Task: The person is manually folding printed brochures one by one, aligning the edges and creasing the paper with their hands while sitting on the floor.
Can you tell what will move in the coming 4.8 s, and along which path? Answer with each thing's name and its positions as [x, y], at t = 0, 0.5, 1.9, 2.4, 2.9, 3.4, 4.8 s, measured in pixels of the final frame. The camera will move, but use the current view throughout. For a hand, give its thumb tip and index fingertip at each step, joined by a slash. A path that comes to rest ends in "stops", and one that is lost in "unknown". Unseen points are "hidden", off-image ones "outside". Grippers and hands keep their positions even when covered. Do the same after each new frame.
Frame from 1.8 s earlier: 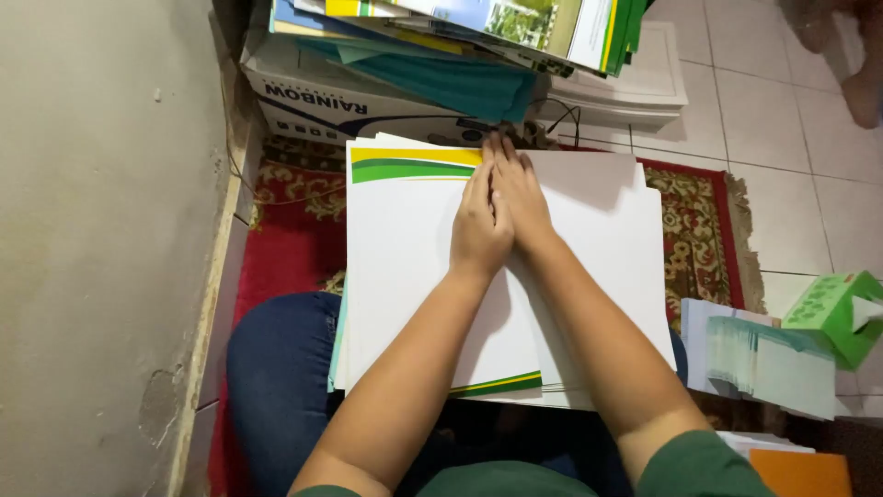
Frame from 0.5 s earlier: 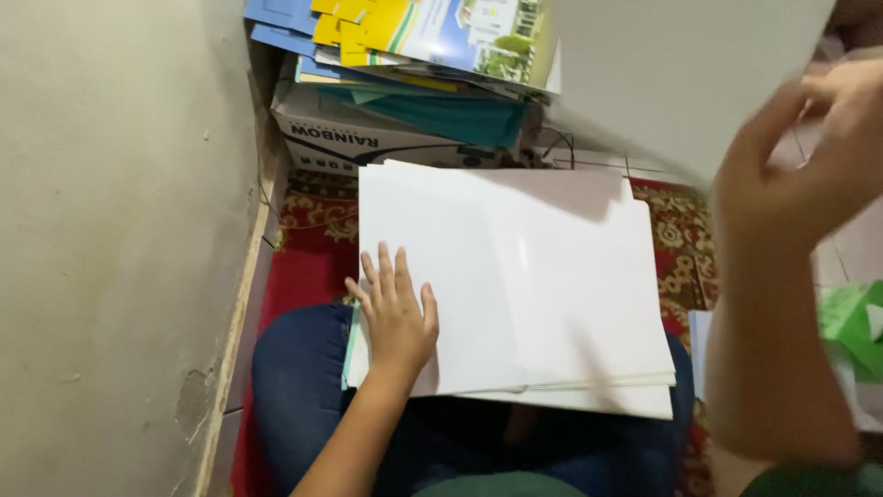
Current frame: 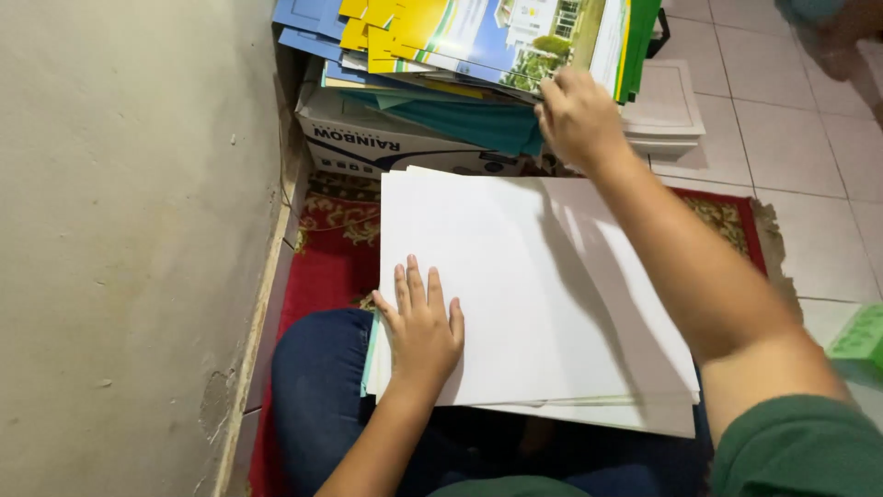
green and yellow printed brochure: [510, 34] [539, 32] stops
stack of large white sheets: [524, 290] [542, 306] [568, 297] [558, 299] [572, 310] [542, 286] [548, 313]
left hand: [456, 301]/[433, 269] [409, 267]/[391, 260] [411, 262]/[399, 249] [394, 266]/[383, 243] [404, 285]/[404, 247] [559, 441]/[548, 442] [418, 309]/[397, 268]
right hand: [539, 106]/[548, 87] [656, 285]/[658, 283] [669, 285]/[675, 285] [659, 287]/[661, 283] [657, 294]/[678, 272] [656, 286]/[677, 270] [666, 353]/[676, 342]

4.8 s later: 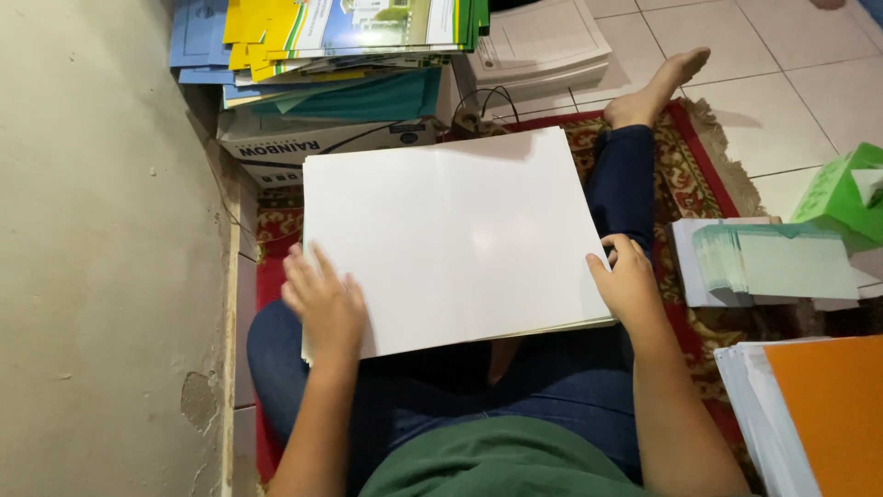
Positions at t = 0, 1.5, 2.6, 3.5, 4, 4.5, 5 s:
green and yellow printed brochure: [462, 287] [460, 245] [385, 252] stops
left hand: [349, 279]/[316, 245] [457, 282]/[459, 258] [303, 273]/[305, 262] [451, 217]/[443, 185] [445, 215]/[442, 185] [434, 220]/[435, 185] [432, 215]/[431, 183]
right hand: [591, 259]/[602, 248] [560, 234]/[544, 220] [491, 290]/[478, 281] [458, 299]/[458, 262] [456, 249]/[454, 213] [451, 239]/[446, 202] [442, 204]/[436, 172]

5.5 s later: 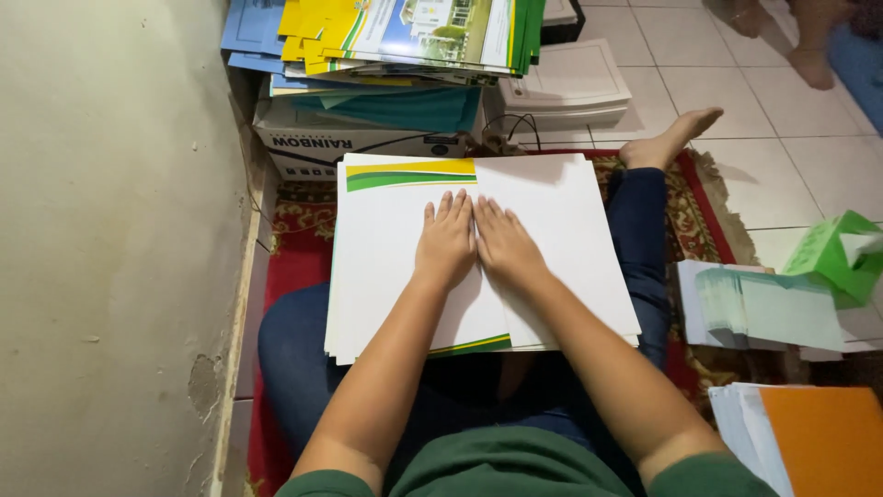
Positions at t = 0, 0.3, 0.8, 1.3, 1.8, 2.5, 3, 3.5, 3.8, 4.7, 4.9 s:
right hand: [477, 240]/[473, 206] [480, 269]/[478, 233] [465, 193]/[464, 162] [478, 295]/[485, 255] [468, 202]/[469, 171] [479, 273]/[482, 237] [463, 192]/[462, 161] [478, 284]/[485, 246] [476, 296]/[484, 257] [477, 270]/[480, 233] [476, 255]/[477, 220]

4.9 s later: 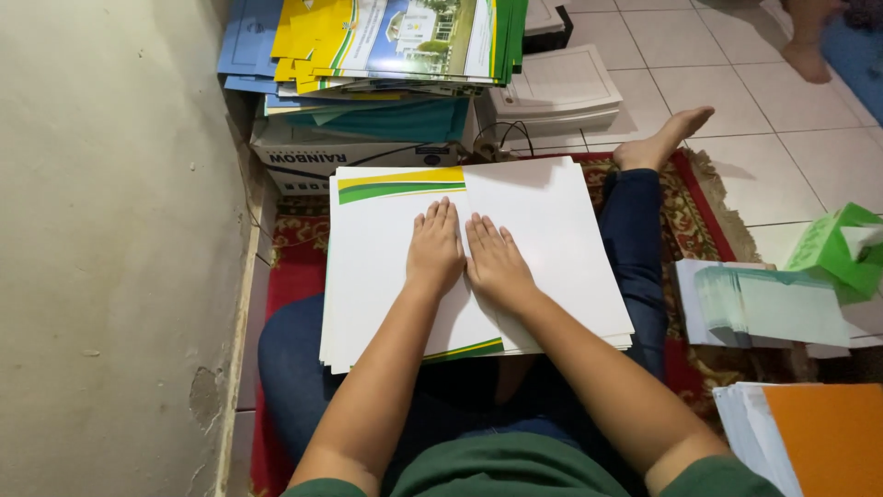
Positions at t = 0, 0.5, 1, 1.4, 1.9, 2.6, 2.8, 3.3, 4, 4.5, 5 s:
left hand: [455, 235]/[452, 205] [455, 235]/[453, 203] [456, 236]/[453, 206] [477, 225]/[472, 196] [479, 221]/[466, 192] [463, 216]/[459, 194] [464, 215]/[461, 195] [463, 214]/[458, 195] [460, 213]/[459, 192] [480, 210]/[471, 182] [480, 209]/[467, 180]
right hand: [469, 258]/[469, 224] [456, 202]/[459, 171] [472, 264]/[471, 231] [471, 292]/[478, 257] [470, 296]/[478, 261] [456, 202]/[455, 169] [460, 216]/[459, 182] [468, 285]/[476, 248] [456, 229]/[460, 195] [466, 300]/[478, 262] [469, 301]/[478, 264]

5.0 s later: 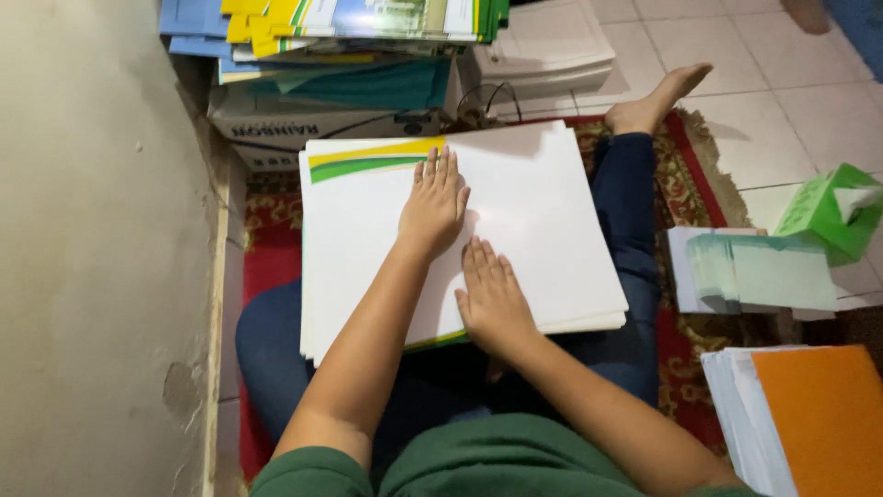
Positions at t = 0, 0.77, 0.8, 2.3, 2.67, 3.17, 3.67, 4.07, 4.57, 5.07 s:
green and yellow printed brochure: [390, 244] [390, 251] [391, 248] [428, 209] [430, 238] [439, 130] outside [380, 19] stops
left hand: [467, 189]/[452, 157] [427, 175]/[416, 147] [426, 175]/[416, 147] [432, 241]/[439, 284] [430, 266]/[439, 311] [475, 461]/[491, 449] [470, 423]/[488, 408] [469, 362]/[485, 358] [487, 279]/[494, 254] [475, 272]/[481, 248]
right hand: [457, 290]/[467, 249] [431, 194]/[437, 157] [432, 202]/[438, 163] [555, 279]/[590, 222] [549, 279]/[547, 254] [583, 139]/[596, 86] outside [572, 155]/[559, 132] [638, 297]/[632, 283] [593, 285]/[613, 258]

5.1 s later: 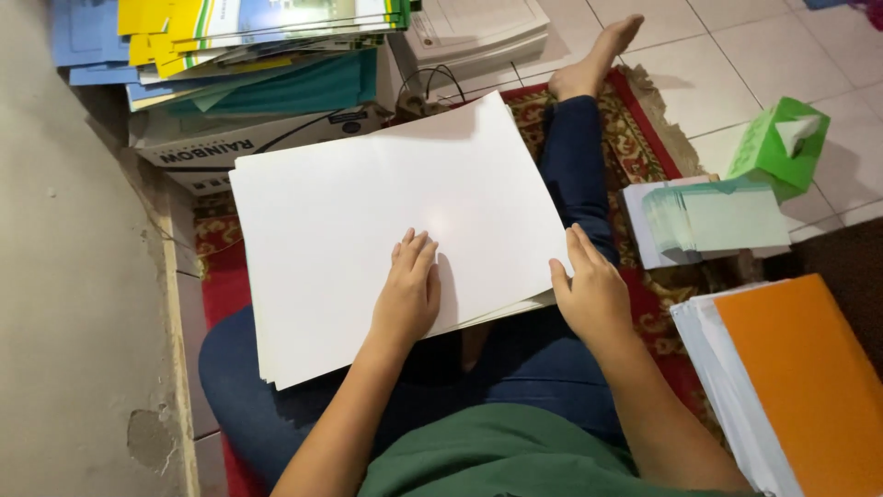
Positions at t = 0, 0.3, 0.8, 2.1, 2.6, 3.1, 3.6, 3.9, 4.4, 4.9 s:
green and yellow printed brochure: [400, 235] [402, 234] [396, 240] [352, 218] [377, 264] [362, 261] [365, 266] stops
left hand: [433, 268]/[436, 243] [434, 273]/[436, 249] [421, 258]/[439, 254] [308, 269]/[322, 284] [321, 328]/[328, 345] [410, 209]/[401, 177] [396, 212]/[386, 179] [396, 218]/[385, 179] stops
right hand: [553, 264]/[571, 233] [546, 271]/[575, 239] [480, 316]/[454, 278] [491, 295]/[492, 245] [444, 267]/[444, 225] [434, 269]/[436, 226] [418, 244]/[413, 204] [408, 221]/[398, 183] [418, 246]/[408, 209] [389, 191]/[374, 158]

